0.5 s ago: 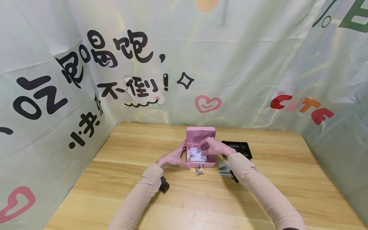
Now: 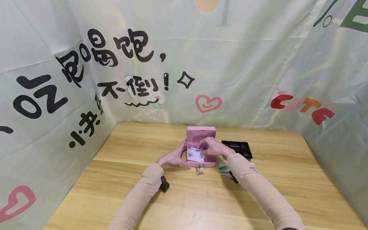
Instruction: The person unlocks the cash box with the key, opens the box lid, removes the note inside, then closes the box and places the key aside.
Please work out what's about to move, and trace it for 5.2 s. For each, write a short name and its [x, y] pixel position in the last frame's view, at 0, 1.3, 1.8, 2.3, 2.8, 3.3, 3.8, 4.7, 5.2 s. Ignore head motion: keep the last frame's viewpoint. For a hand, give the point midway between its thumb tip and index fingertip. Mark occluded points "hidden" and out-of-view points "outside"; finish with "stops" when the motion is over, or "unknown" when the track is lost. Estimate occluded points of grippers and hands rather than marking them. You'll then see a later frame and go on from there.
pale blue banknote: [196, 155] [197, 154] [199, 151] [202, 149] [212, 148] [228, 150] [251, 154] [267, 161] [268, 166]
right hand: [202, 153] [203, 149] [205, 146] [210, 144] [220, 143] [238, 146] [263, 152] [279, 158] [276, 161]

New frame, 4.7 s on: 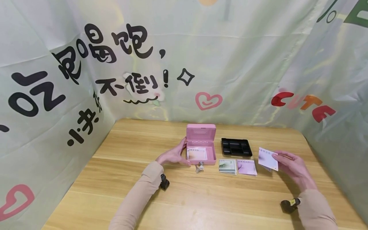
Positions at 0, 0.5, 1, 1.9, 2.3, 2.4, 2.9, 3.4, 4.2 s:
pale blue banknote: [268, 159] [268, 165] [267, 167] stops
right hand: [279, 156] [276, 159] [273, 162] [274, 161] [274, 154] [271, 152] [242, 147] [214, 146] [200, 151]

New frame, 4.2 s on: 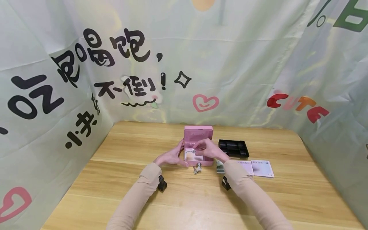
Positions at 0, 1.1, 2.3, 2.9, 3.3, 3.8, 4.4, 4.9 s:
pale orange banknote: [194, 155] [194, 155] [196, 154] [198, 152] [200, 148] [206, 146] [224, 148] [240, 152]
right hand: [197, 152] [197, 152] [200, 150] [206, 147] [209, 144] [216, 141] [234, 144] [252, 149]

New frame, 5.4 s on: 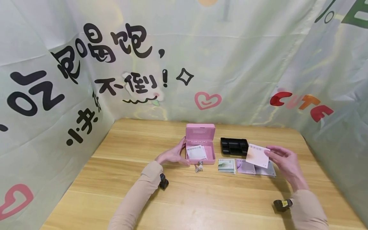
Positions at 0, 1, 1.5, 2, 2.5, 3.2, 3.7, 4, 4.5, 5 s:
pale orange banknote: [258, 156] [279, 163] [288, 165] [288, 166] [285, 168] stops
right hand: [271, 151] [289, 157] [296, 158] [294, 160] [293, 162] [293, 161] [293, 161] [292, 158] [264, 149] [234, 149]

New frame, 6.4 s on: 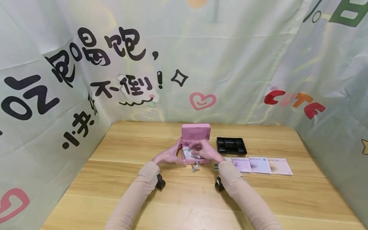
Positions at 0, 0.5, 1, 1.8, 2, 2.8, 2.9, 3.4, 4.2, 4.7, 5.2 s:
pale green banknote: [192, 153] [192, 153] [192, 153] [193, 153] [193, 153] [192, 152] [192, 152] [192, 151] [192, 149] [194, 147] [200, 151]
right hand: [194, 152] [193, 153] [193, 153] [194, 152] [195, 151] [195, 150] [195, 150] [196, 147] [198, 144] [201, 142] [207, 146]

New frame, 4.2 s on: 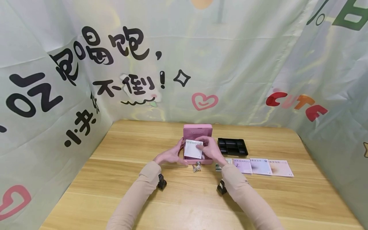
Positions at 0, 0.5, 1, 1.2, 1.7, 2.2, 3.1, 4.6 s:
pale green banknote: [193, 149] [196, 147] [201, 151] [207, 155] [216, 163] [223, 172] [226, 181] [226, 183]
right hand: [199, 144] [202, 142] [209, 146] [214, 150] [223, 159] [228, 165] [232, 177] [231, 178]

